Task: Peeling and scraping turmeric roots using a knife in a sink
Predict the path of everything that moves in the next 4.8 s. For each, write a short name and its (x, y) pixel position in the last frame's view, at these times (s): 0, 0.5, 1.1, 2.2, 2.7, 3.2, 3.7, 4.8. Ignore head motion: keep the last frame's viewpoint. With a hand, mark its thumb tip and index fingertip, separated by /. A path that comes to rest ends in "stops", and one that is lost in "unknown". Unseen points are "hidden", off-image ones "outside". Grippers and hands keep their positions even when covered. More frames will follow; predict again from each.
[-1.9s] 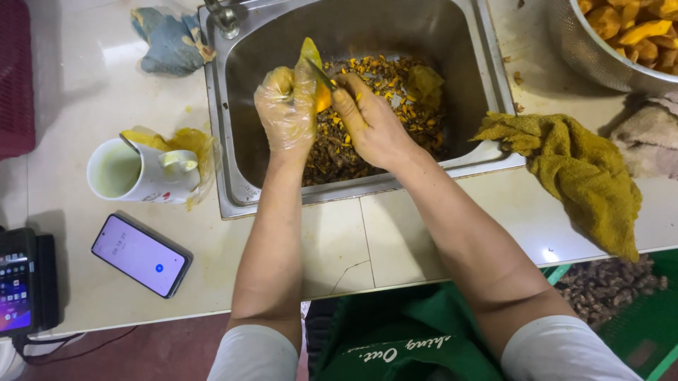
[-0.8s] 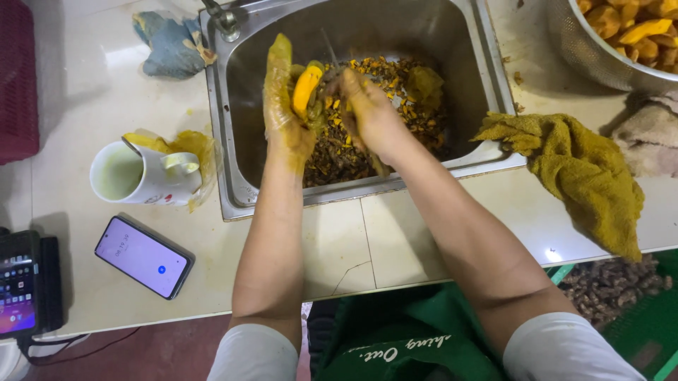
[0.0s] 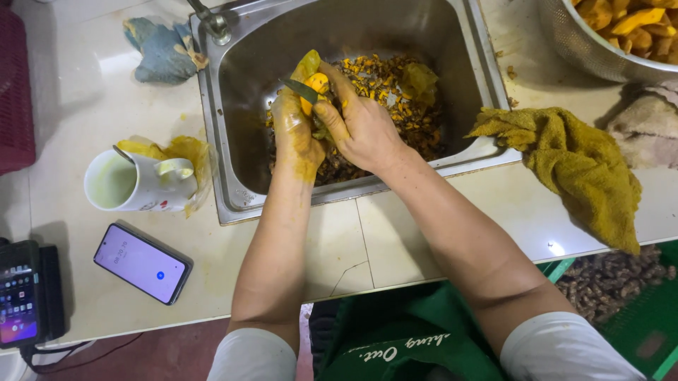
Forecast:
small kitchen knife: (308, 93) (331, 84) (312, 83) (318, 81) (319, 88) (332, 65) (299, 122) hidden
peeled orange turmeric root: (314, 91) (317, 98) (310, 105) (306, 99) (304, 97) (296, 97) (282, 99) (305, 86)
left hand: (306, 68)/(315, 60) (316, 71)/(320, 67) (298, 61)/(313, 62) (292, 60)/(303, 89) (295, 57)/(299, 80) (281, 55)/(317, 65) (256, 55)/(285, 89) (262, 56)/(286, 66)
right hand: (319, 105)/(325, 62) (333, 79)/(319, 77) (321, 96)/(323, 53) (327, 90)/(311, 67) (330, 98)/(308, 66) (337, 71)/(333, 89) (310, 132)/(332, 131) (337, 87)/(356, 75)

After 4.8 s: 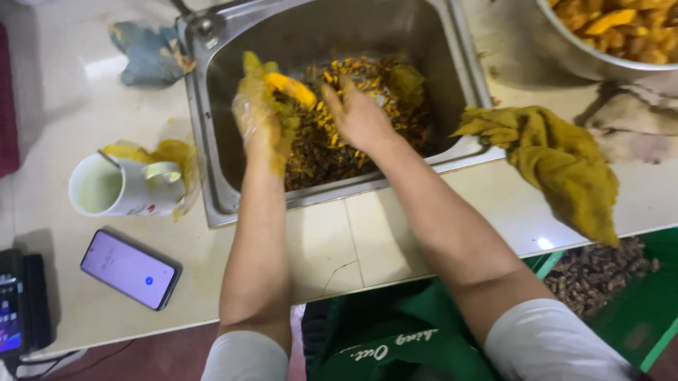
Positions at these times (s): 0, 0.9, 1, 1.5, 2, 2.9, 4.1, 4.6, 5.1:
small kitchen knife: hidden hidden hidden (329, 129) (329, 120) (344, 75) (305, 93) (294, 111) (307, 94)
slender brown turmeric root: hidden hidden hidden hidden hidden hidden hidden (295, 83) (283, 67)
left hand: (247, 59)/(272, 69) (359, 64)/(359, 44) (325, 83)/(319, 80) (320, 116)/(298, 129) (329, 104)/(314, 118) (331, 154)/(333, 145) (298, 84)/(298, 75) (293, 79)/(294, 75) (293, 79)/(290, 64)
right hand: (323, 89)/(342, 77) (320, 132)/(327, 116) (330, 136)/(330, 108) (322, 148)/(325, 94) (335, 133)/(340, 126) (333, 88)/(340, 90) (312, 108)/(319, 105) (305, 123)/(307, 77) (311, 104)/(318, 50)

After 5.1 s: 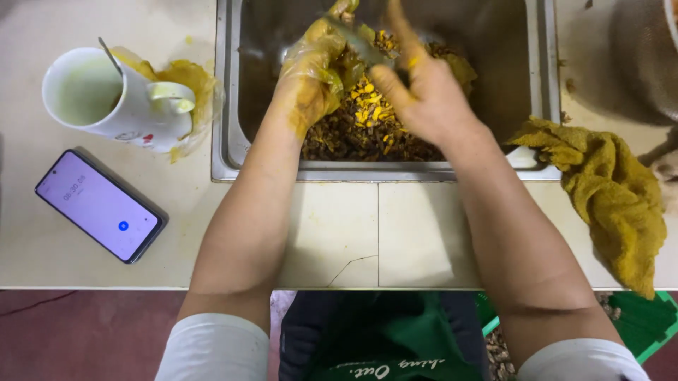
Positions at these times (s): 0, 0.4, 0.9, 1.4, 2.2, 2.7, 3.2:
small kitchen knife: (369, 53) (363, 60) (354, 66) (356, 64) (357, 57) (369, 36) (360, 49)
slender brown turmeric root: (341, 15) (353, 35) (355, 40) (364, 45) (362, 49) (371, 63) (361, 61)
left hand: (348, 33)/(350, 14) (354, 36)/(356, 15) (354, 32)/(358, 18) (361, 54)/(358, 49) (357, 55)/(353, 50) (370, 56)/(371, 54) (361, 47)/(358, 45)
right hand: (373, 66)/(398, 2) (372, 73)/(383, 19) (363, 78)/(374, 23) (362, 74)/(378, 16) (367, 70)/(371, 17) (379, 56)/(380, 20) (370, 66)/(374, 22)

